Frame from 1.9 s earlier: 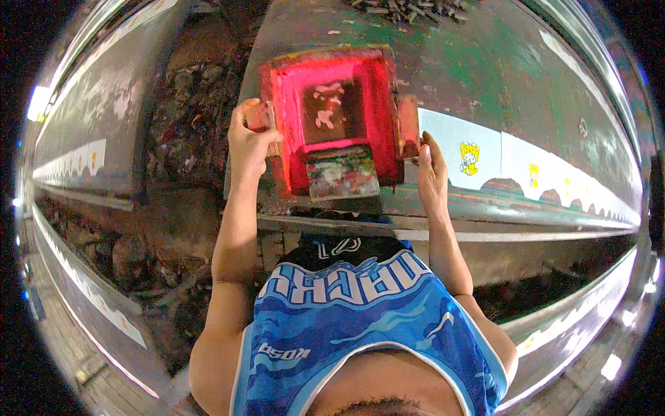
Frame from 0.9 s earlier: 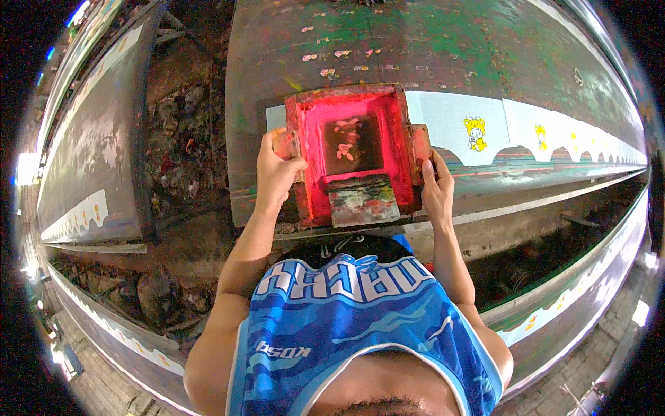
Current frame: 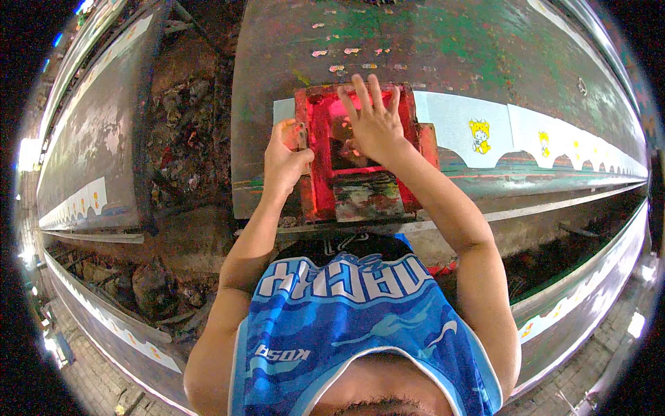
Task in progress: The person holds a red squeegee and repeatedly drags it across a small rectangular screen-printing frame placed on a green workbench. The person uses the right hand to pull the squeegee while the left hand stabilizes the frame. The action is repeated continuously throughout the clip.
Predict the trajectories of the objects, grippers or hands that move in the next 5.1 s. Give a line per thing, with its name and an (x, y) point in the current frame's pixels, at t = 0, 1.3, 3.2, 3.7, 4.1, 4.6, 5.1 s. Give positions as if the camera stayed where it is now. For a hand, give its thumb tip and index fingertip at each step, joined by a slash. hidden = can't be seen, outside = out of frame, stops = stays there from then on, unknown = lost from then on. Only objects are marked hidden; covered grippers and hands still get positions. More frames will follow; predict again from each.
red wooden screen-printing frame: (357, 152) (361, 150) (361, 150) (358, 147) (421, 138) (469, 147) (467, 148)
paint-stained squeegee: (368, 196) (368, 196) (355, 109) (359, 179) (438, 171) (489, 169) (493, 185)
left hand: (309, 153)/(294, 123) (311, 153)/(294, 122) (314, 153)/(298, 122) (311, 152)/(292, 119) (379, 147)/(356, 110) (437, 147)/(420, 115) (432, 149)/(417, 115)
right hand: (352, 139)/(341, 88) (360, 127)/(360, 75) (373, 116)/(363, 104) (371, 192)/(364, 175) (440, 184)/(438, 168) (488, 182)/(486, 168) (491, 196)/(490, 182)

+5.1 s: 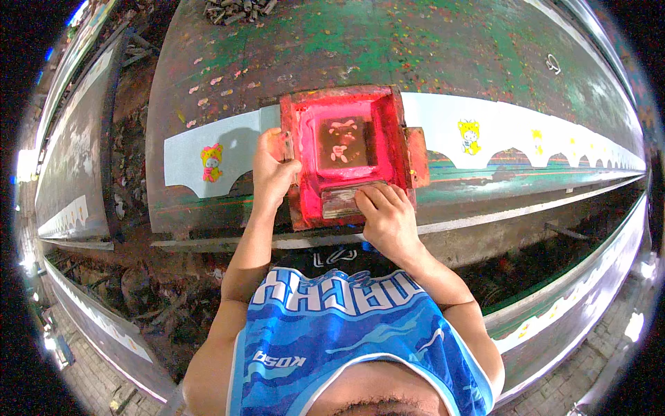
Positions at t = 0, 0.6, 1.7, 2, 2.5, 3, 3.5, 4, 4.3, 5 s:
red wooden screen-printing frame: (347, 155) (350, 157) (460, 147) (457, 148) (456, 149) (455, 149) (451, 149) (486, 143) (523, 147) (519, 149)
paint-stained squeegee: (352, 201) (347, 121) (461, 177) (461, 176) (468, 191) (461, 146) (458, 146) (485, 175) (523, 172) (529, 178)
left hand: (296, 163)/(281, 129) (298, 164)/(284, 129) (425, 151)/(407, 116) (419, 150)/(405, 114) (415, 150)/(402, 119) (416, 151)/(404, 119) (412, 153)/(401, 120) (455, 146)/(440, 110) (502, 149)/(492, 118) (499, 148)/(488, 123)
right hand: (364, 212)/(360, 196) (359, 129)/(352, 115) (479, 191)/(477, 175) (480, 187)/(477, 173) (484, 204)/(484, 187) (478, 158)/(475, 144) (479, 157)/(475, 144) (504, 188)/(504, 171) (538, 183)/(538, 168) (542, 188)/(543, 175)

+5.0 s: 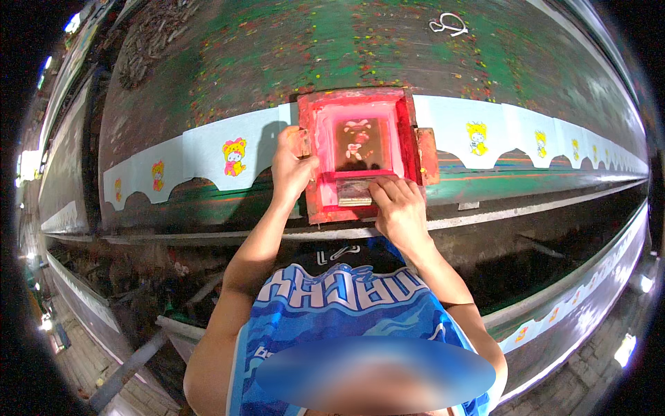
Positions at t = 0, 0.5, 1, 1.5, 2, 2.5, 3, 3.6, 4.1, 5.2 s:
red wooden screen-printing frame: (361, 153) (363, 154) (361, 154) (392, 144) (464, 148) (464, 147) (466, 149) (465, 150) (474, 145) (523, 150)
paint-stained squeegee: (367, 191) (363, 155) (366, 166) (403, 179) (475, 176) (478, 176) (477, 187) (475, 131) (488, 175) (540, 172)
left hand: (314, 157)/(298, 129) (315, 159)/(301, 128) (318, 161)/(304, 129) (348, 155)/(330, 120) (428, 152)/(413, 118) (429, 147)/(414, 118) (431, 151)/(416, 122) (434, 153)/(424, 125) (443, 150)/(427, 118) (505, 151)/(496, 123)
right hand: (380, 206)/(375, 188) (377, 168)/(369, 149) (381, 179)/(375, 166) (415, 196)/(411, 175) (484, 191)/(481, 175) (486, 188)/(484, 171) (484, 201)/(481, 187) (483, 138)/(484, 131) (497, 188)/(495, 173) (544, 186)/(543, 172)

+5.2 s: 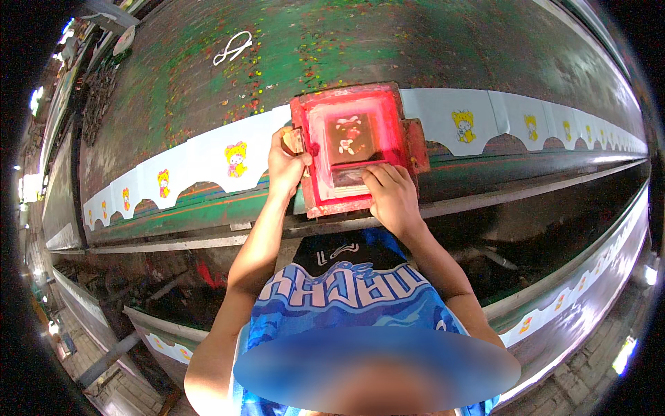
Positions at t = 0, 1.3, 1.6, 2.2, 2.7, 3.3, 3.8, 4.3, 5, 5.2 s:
red wooden screen-printing frame: (352, 148) (374, 138) (441, 132) (452, 137) (455, 138) (456, 138) (477, 131) (518, 135) stops
paint-stained squeegee: (361, 176) (383, 174) (451, 162) (467, 162) (467, 164) (461, 135) (491, 157) (529, 155) (532, 156) (534, 167)
left hand: (311, 157)/(295, 128) (333, 152)/(311, 120) (404, 140)/(384, 108) (417, 139)/(399, 112) (421, 140)/(406, 115) (419, 144)/(407, 117) (448, 140)/(429, 109) (497, 137)/(486, 111) stops
right hand: (376, 193)/(366, 175) (396, 190)/(390, 171) (462, 177)/(458, 158) (475, 175)/(472, 159) (477, 174)/(471, 160) (469, 141)/(468, 130) (498, 170)/(498, 155) (534, 166)/(533, 153) (537, 166)/(536, 154) (539, 175)/(537, 163)

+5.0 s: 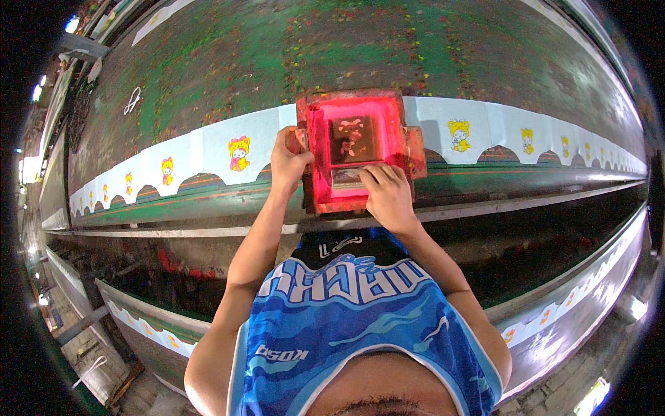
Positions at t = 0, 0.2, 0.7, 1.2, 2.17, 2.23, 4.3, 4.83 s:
red wooden screen-printing frame: (354, 150) (355, 150) (355, 152) (356, 151) (445, 145) (445, 145) (513, 148) (508, 149)
paint-stained squeegee: (359, 177) (360, 192) (353, 115) (361, 182) (464, 170) (464, 169) (529, 171) (529, 177)
left hand: (311, 155)/(298, 128) (312, 157)/(300, 130) (315, 156)/(302, 128) (314, 160)/(299, 131) (410, 146)/(395, 121) (410, 146)/(395, 121) (493, 149)/(482, 123) (486, 150)/(476, 122)
right hand: (371, 190)/(365, 174) (374, 202)/(366, 188) (366, 124)/(360, 112) (370, 193)/(366, 179) (468, 179)/(464, 167) (468, 179)/(464, 167) (529, 180)/(528, 169) (529, 186)/(528, 174)

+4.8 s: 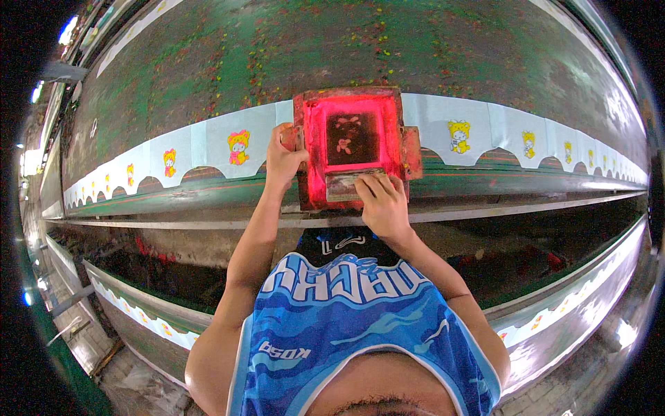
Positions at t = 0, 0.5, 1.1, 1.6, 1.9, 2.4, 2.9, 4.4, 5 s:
paint-stained squeegee: (353, 186) (360, 198) stops
left hand: (305, 154)/(291, 124) (310, 151)/(295, 123) (314, 151)/(299, 123) stops
right hand: (364, 198)/(359, 182) (364, 163)/(368, 124) (360, 132)/(349, 90) (353, 137)/(339, 92) (353, 132)/(340, 86) (351, 127)/(346, 81) (353, 129)/(354, 81) (349, 115)/(361, 67) (346, 113)/(356, 67)

